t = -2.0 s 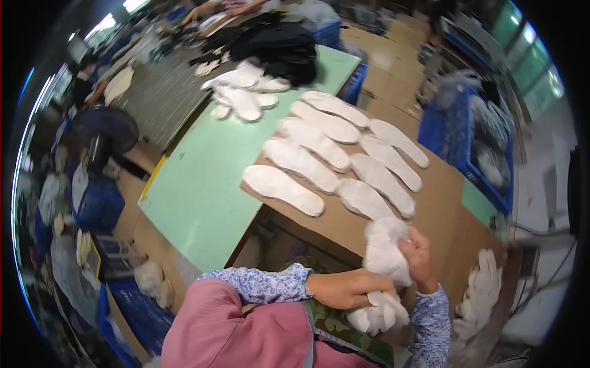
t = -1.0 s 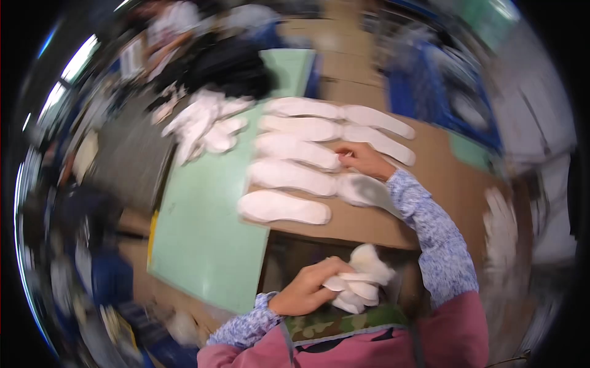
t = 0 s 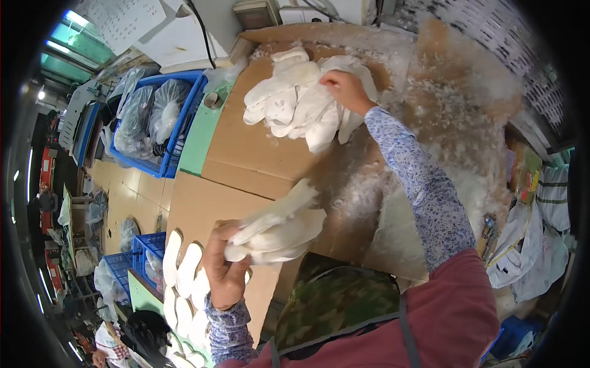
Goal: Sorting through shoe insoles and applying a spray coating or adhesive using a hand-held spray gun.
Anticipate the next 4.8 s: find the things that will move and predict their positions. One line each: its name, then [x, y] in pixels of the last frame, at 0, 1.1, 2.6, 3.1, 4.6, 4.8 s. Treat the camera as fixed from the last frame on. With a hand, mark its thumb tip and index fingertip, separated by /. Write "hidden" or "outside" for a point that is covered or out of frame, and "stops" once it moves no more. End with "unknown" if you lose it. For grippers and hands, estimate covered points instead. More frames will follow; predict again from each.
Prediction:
bunch of white insoles: [278, 232] [311, 203] [227, 158] [246, 178] [298, 226] [287, 228]
white insole: [343, 92] [336, 40] hidden hidden hidden hidden
white insole: hidden hidden [359, 115] [335, 92] [310, 130] hidden
left hand: [249, 254]/[238, 229] [278, 200]/[290, 167] [171, 158]/[170, 130] [199, 176]/[216, 135] [275, 195]/[293, 173] [269, 207]/[288, 182]
right hand: [326, 85]/[321, 83] [339, 48]/[339, 43] [359, 63]/[358, 61] [332, 40]/[326, 40] [345, 102]/[345, 94] [316, 110]/[295, 76]

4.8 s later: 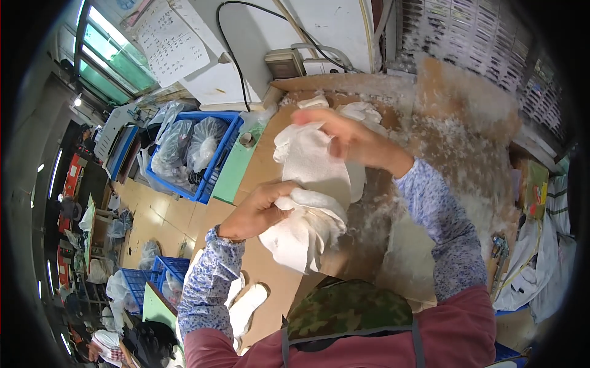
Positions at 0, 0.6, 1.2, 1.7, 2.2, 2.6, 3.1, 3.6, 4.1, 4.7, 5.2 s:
bunch of white insoles: [302, 228] [294, 229] [284, 173] [280, 131] [275, 108] [316, 99] [329, 105] [287, 210] [284, 220] [280, 216] [293, 217]
stack of white insoles: hidden hidden hidden hidden hidden hidden hidden [349, 162] [341, 171] [390, 155] [341, 175]
left hand: [290, 212]/[305, 193] [279, 211]/[295, 190] [261, 143]/[276, 106] [244, 89]/[245, 74] [244, 76]/[236, 68] [286, 55]/[280, 51] [304, 67]/[301, 57] [246, 179]/[246, 174] [244, 207]/[230, 197] [294, 220]/[293, 202] [326, 166]/[335, 157]
right hand: [322, 140]/[310, 118] [316, 134]/[309, 125] [300, 107]/[316, 99] [318, 159]/[319, 156] [303, 176]/[302, 172] [317, 107]/[303, 102] [322, 70]/[334, 29] [304, 215]/[301, 202] [348, 176]/[341, 175] [388, 138]/[390, 130] [355, 161]/[358, 163]

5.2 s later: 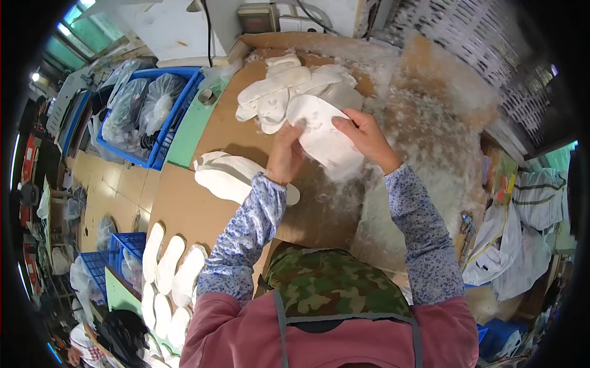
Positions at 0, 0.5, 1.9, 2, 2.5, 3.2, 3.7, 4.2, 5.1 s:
stack of white insoles: [324, 136] [318, 89] [290, 62] [290, 46] [315, 62] [222, 94] [224, 85] [284, 129] [324, 182]
white insole: hidden hidden [392, 40] [307, 77] [339, 69] hidden hidden hidden hidden
wrinkled white insole: hidden hidden hidden hidden [350, 114] [329, 111] [355, 73] [353, 87] [359, 109]
left hand: [303, 126]/[311, 117] [292, 72]/[304, 71] [261, 48]/[267, 50] [254, 30]/[263, 31] [292, 30]/[301, 31] [207, 61]/[204, 58] [182, 72]/[193, 59] [291, 86]/[299, 76] [332, 124]/[331, 123]
right hand: [337, 122]/[337, 125] [357, 156]/[352, 147] [320, 58]/[326, 50] [320, 78]/[326, 68] [345, 48]/[345, 48] [351, 101]/[357, 95] [363, 71]/[361, 72] [352, 49]/[349, 39] [373, 68]/[354, 67]

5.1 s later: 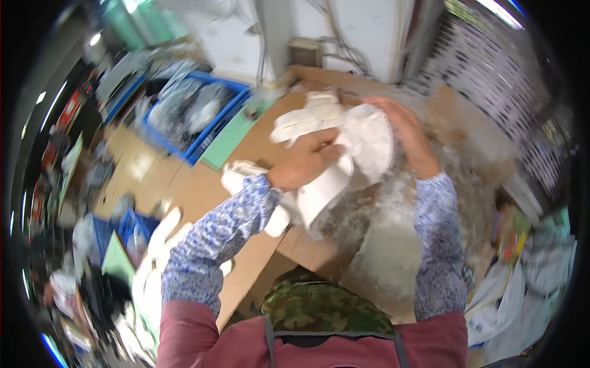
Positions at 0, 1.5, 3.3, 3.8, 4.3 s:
stack of white insoles: [321, 191] [156, 357] [263, 183] [299, 164] [311, 121]
wrinkled white insole: [367, 143] [130, 330] hidden hidden hidden
white insole: hidden hidden [306, 88] [342, 104] [343, 116]
left hand: [343, 151]/[344, 152] [132, 343]/[134, 345] [255, 188]/[265, 172] [294, 159]/[300, 138] [295, 101]/[303, 90]
right hand: [386, 110]/[373, 108] [255, 300]/[256, 297] [311, 88]/[311, 89] [351, 94]/[354, 97] [335, 106]/[329, 106]

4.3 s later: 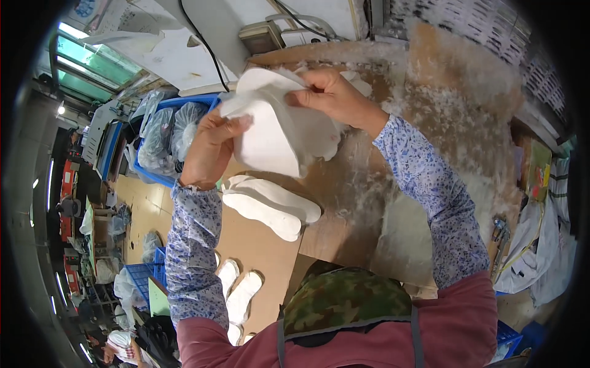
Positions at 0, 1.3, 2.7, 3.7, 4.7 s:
stack of white insoles: [265, 133] [224, 148] [191, 119] [164, 156] [211, 123]
white insole: hidden [324, 101] [216, 86] [175, 136] [255, 100]
left hand: [236, 121]/[242, 102] [206, 155]/[207, 139] [135, 98]/[134, 80] [114, 152]/[112, 137] [166, 123]/[170, 109]
right hand: [284, 105]/[280, 105] [316, 82]/[322, 73] [295, 165]/[295, 167] [211, 158]/[215, 153] [306, 141]/[289, 120]

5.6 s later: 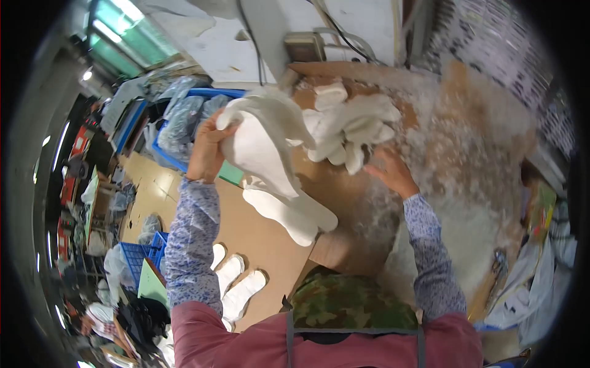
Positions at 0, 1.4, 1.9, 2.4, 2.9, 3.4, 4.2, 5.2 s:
stack of white insoles: [263, 140] [256, 137] [279, 149] [226, 168] [212, 170] [237, 148] [333, 198] [267, 219]
white insole: hidden [329, 98] [295, 101] hidden hidden hidden hidden hidden
white insole: hidden hidden hidden [315, 125] [322, 125] [347, 96] [350, 136] hidden
left hand: [235, 127]/[236, 109] [235, 132]/[238, 110] [259, 138]/[263, 113] [184, 154]/[185, 137] [163, 163]/[165, 148] [216, 142]/[222, 128] [300, 176]/[317, 152] [229, 202]/[237, 181]
right hand: [368, 169]/[378, 154] [341, 92]/[343, 86] [305, 115]/[304, 105] [323, 146]/[321, 144] [304, 130]/[299, 125] [337, 87]/[351, 85] [365, 145]/[346, 129] [373, 51]/[367, 47]

